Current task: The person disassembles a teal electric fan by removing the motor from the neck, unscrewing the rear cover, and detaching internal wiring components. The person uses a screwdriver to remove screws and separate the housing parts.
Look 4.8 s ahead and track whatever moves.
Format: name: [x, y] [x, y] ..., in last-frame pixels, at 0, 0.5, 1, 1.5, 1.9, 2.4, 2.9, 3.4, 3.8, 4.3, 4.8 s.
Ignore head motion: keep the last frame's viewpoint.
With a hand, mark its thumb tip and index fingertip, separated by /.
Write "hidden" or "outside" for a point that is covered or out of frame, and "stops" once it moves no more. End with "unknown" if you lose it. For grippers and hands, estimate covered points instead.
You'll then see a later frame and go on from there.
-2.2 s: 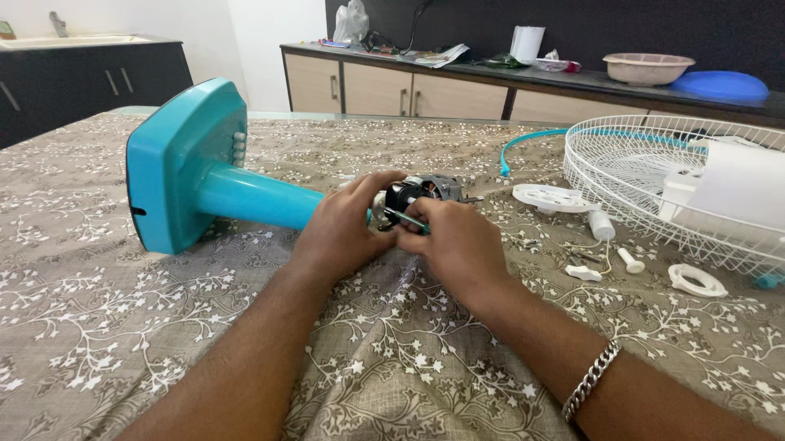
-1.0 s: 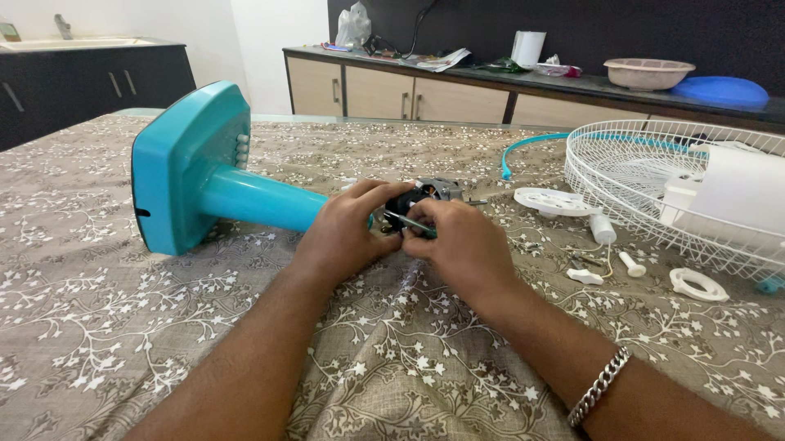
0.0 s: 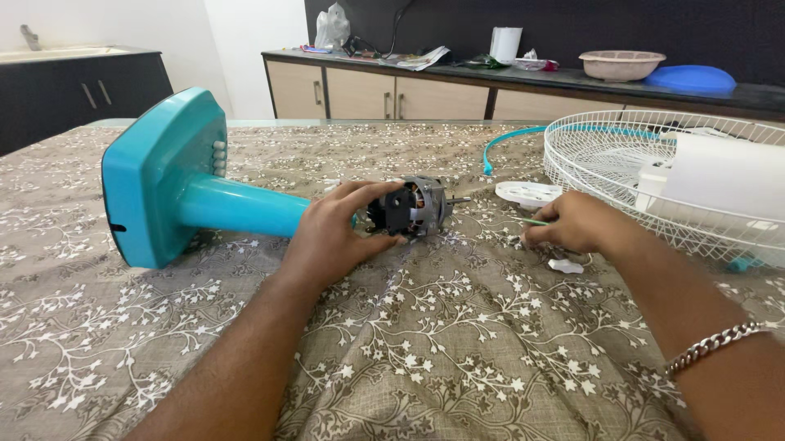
grey metal fan motor: [416, 207] [416, 206] [410, 203] [411, 206] [411, 209] [406, 204] [404, 201] [406, 202] [403, 199] [400, 206] [400, 206]
green screwdriver: [532, 222] [471, 179] [431, 186] [538, 183] [542, 204] [437, 213] [402, 216] [406, 211] [408, 210] [459, 186] [444, 188]
black gearbox cover: [396, 211] [401, 216] [408, 214] [520, 203] [525, 217] [532, 238] stops
white plastic gear shaft: hidden hidden hidden [383, 211] [383, 211] [383, 211] [383, 217] [385, 218] [387, 217] [411, 204] [430, 213]
left hand: [402, 248]/[399, 183] [403, 255]/[402, 189] [394, 248]/[400, 189] [392, 239]/[384, 183] [397, 230]/[384, 185] [393, 240]/[387, 191] [390, 238]/[373, 181] [386, 236]/[360, 183] [384, 236]/[361, 188] [388, 235]/[359, 191] [395, 241]/[360, 191]
right hand: [529, 242]/[531, 233] [423, 212]/[452, 196] [397, 234]/[420, 210] [510, 223]/[530, 207] [520, 241]/[541, 230] [409, 227]/[421, 225] [386, 223]/[399, 227] [390, 225]/[401, 229] [394, 225]/[403, 226] [433, 184]/[428, 194] [435, 191]/[419, 211]

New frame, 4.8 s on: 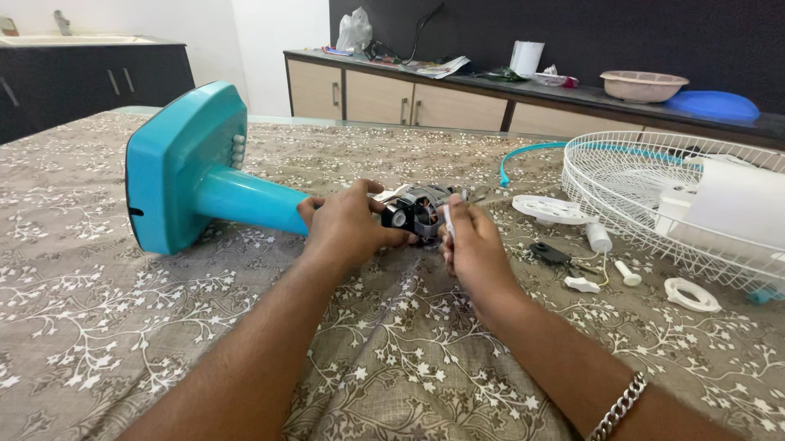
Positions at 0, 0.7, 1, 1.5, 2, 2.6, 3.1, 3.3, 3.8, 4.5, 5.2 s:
green screwdriver: [464, 196] [444, 212] [491, 190] [502, 214] [488, 247] [519, 221] [540, 204] [552, 198] [567, 197] [572, 219] [567, 200]
white plastic gear shaft: [448, 220] [442, 221] [476, 231] [485, 209] [505, 192] [525, 178] [536, 220] [543, 217] [546, 223] [556, 226] [547, 241]
small white gear: [399, 218] [399, 218] [399, 218] [424, 257] [435, 240] [487, 234] [519, 229] [512, 229] stops
left hand: [410, 246]/[378, 194] [406, 259]/[396, 187] [426, 276]/[423, 242] [423, 278]/[418, 252] [430, 265]/[428, 240] [430, 225]/[418, 199] [419, 221]/[415, 199] stops
right hand: [455, 198]/[436, 218] [436, 227]/[434, 230] [487, 199]/[475, 208] [484, 199]/[485, 208] [496, 184]/[485, 212] [510, 181]/[507, 193] [528, 229]/[532, 218] [542, 229]/[548, 216] [553, 229]/[563, 215] [572, 240]/[563, 224] [554, 227]/[560, 213]

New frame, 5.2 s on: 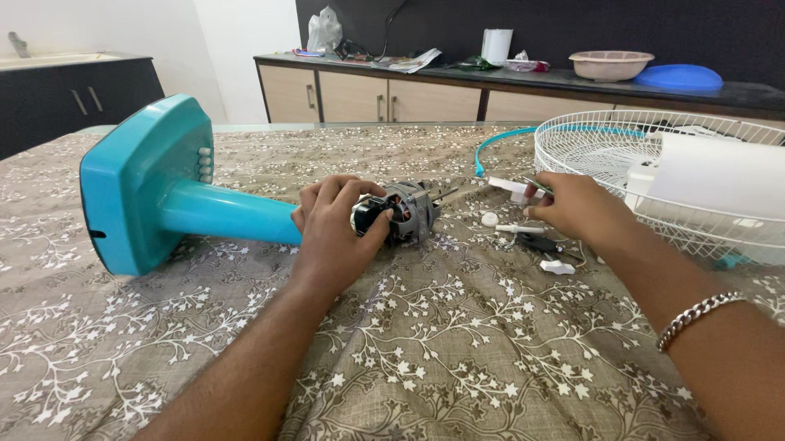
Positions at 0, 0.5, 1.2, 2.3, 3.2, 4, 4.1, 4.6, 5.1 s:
teal fan base with neck: [161, 194] [161, 194] [158, 187] [155, 188] [144, 195] stops
grey metal fan motor: [402, 213] [391, 216] [391, 216] [391, 216] [390, 213] [384, 219] stops
green screwdriver: [538, 186] [514, 179] [453, 226] [451, 235] [427, 181] [411, 189] [414, 191] [483, 192] [465, 204]
white plastic neck bracket: hidden [352, 196] [352, 196] [352, 196] [344, 200] [339, 211] [337, 211] [336, 205] [326, 213]
left hand: [387, 221]/[381, 196] [348, 201]/[335, 193] [266, 198]/[235, 186] [238, 209]/[234, 223] [336, 231]/[336, 197] [330, 238]/[340, 184] [333, 241]/[343, 196] [334, 230]/[340, 191] [344, 203]/[341, 188]
right hand: [528, 214]/[533, 200] [492, 194]/[507, 206] [437, 233]/[452, 235] [434, 247]/[444, 244] [368, 232]/[429, 187] [362, 265]/[407, 204] [363, 265]/[406, 204] [465, 169]/[475, 190] [435, 191]/[449, 211]

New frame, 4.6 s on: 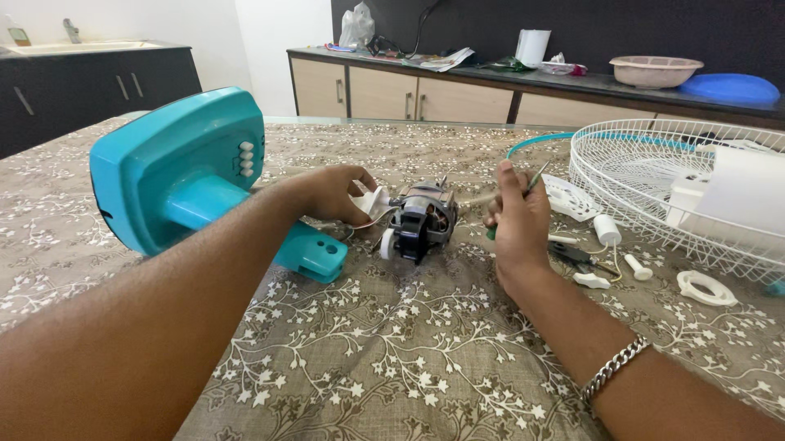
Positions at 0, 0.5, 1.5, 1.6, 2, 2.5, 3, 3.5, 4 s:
grey metal fan motor: [422, 220] [422, 220] [415, 204] [414, 201] [424, 199] stops
green screwdriver: [521, 196] [501, 207] hidden hidden hidden hidden [477, 206] [486, 198] [484, 195]
white plastic neck bracket: [369, 201] [362, 209] [362, 209] [362, 209] [370, 218] [375, 221] [371, 224] [360, 222] [358, 235]
left hand: [364, 226]/[371, 188] [377, 199]/[374, 185] [248, 190]/[247, 205] [249, 181]/[246, 197] [242, 184]/[249, 194] [236, 192]/[254, 194] [252, 183]/[257, 185] [256, 180]/[252, 180] [275, 199]/[271, 188]
right hand: [504, 171]/[513, 193] [470, 193]/[484, 213] [404, 236]/[413, 199] [407, 230]/[425, 190] [426, 211]/[447, 190] [442, 203]/[454, 203] [459, 196]/[461, 201] [468, 193]/[454, 201] [464, 198]/[454, 202]

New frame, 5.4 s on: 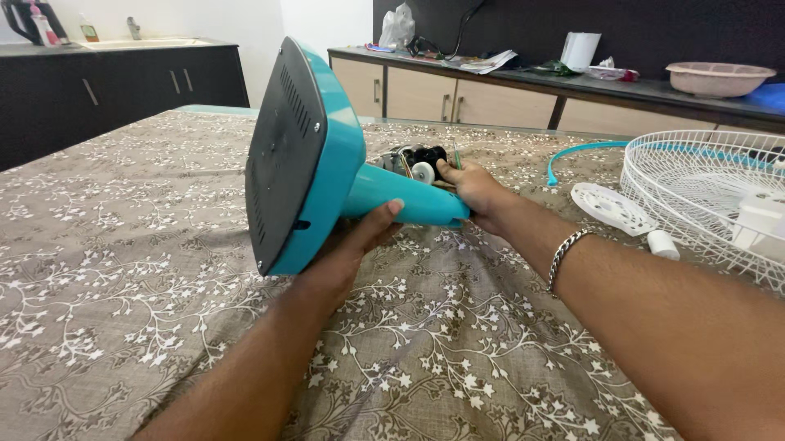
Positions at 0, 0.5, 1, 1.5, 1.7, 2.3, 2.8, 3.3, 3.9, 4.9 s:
teal fan base with neck: [316, 169] [377, 154] [467, 180] [478, 221] [475, 220] [466, 219] [447, 200] [456, 200] [470, 197] [443, 133]
grey metal fan motor: [411, 164] hidden hidden hidden hidden hidden hidden [373, 176] stops
green screwdriver: [457, 159] [546, 137] [580, 158] [619, 182] [614, 181] [606, 170] [566, 149] [657, 93] [466, 179] [499, 185]
left hand: [393, 208]/[371, 178] [451, 211]/[452, 187] [465, 216]/[459, 170] [398, 190]/[393, 134] [430, 194]/[434, 148] [416, 161]/[401, 146] [387, 118]/[370, 132] [395, 166]/[388, 159] [426, 208]/[417, 196] [396, 156]/[422, 167]
right hand: [437, 160]/[430, 172] [564, 64]/[519, 111] [566, 162]/[552, 161] [567, 196]/[560, 187] [563, 195]/[556, 187] [556, 184]/[547, 179] [525, 152]/[518, 152] [632, 80]/[609, 97] [476, 204]/[471, 182] [485, 186]/[486, 175]

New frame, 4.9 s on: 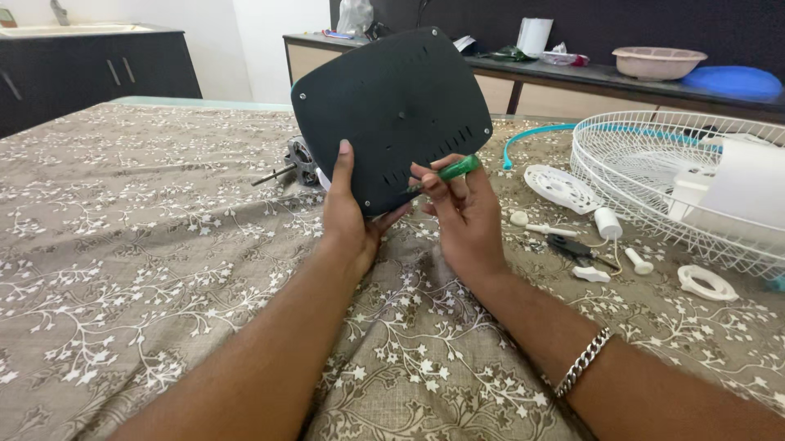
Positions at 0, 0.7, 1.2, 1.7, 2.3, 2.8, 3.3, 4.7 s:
teal fan base with neck: [392, 120] [391, 114] [401, 122] [402, 122] [404, 125] [415, 127] [410, 128] [420, 135]
green screwdriver: [448, 173] [424, 198] [426, 195] [409, 199] [402, 197] [389, 210] [398, 200] hidden
left hand: [343, 145]/[374, 156] [343, 146]/[380, 157] [353, 148]/[385, 161] [352, 149]/[385, 161] [354, 150]/[381, 163] [361, 149]/[385, 169] [351, 147]/[383, 164] [361, 154]/[383, 165]
right hand: [432, 175]/[435, 164] [411, 207]/[416, 189] [403, 204]/[412, 188] [399, 207]/[402, 169] [399, 209]/[390, 168] [377, 219]/[369, 184] [396, 212]/[388, 185] [382, 222]/[378, 199]

